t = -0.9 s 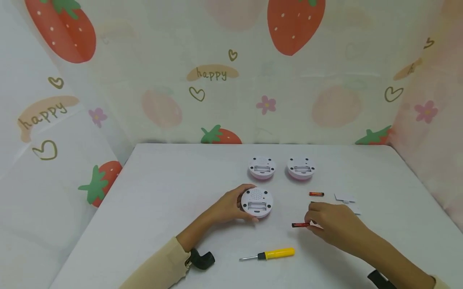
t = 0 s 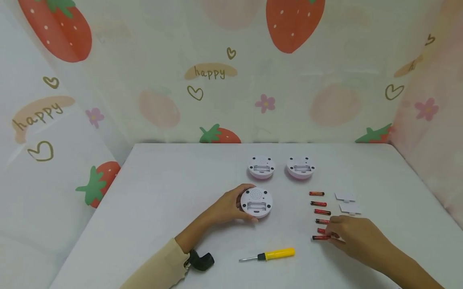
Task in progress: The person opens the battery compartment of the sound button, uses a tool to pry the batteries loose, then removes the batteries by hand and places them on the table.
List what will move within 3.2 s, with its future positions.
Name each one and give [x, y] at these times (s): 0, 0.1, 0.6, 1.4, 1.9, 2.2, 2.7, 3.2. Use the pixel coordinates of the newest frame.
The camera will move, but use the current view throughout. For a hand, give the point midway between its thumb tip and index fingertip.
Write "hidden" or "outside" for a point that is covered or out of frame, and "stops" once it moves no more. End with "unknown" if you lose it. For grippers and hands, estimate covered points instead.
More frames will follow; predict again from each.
round white sound button: [257, 201] [256, 201] [256, 202] [257, 202] [256, 202] [254, 203] [235, 183] [218, 169]
left hand: [252, 198] [252, 199] [252, 198] [253, 199] [251, 199] [249, 199] [233, 180] [217, 167]
right hand: [318, 235] [318, 236] [323, 238] [308, 220] [271, 200] [260, 201] [243, 183] [228, 175]

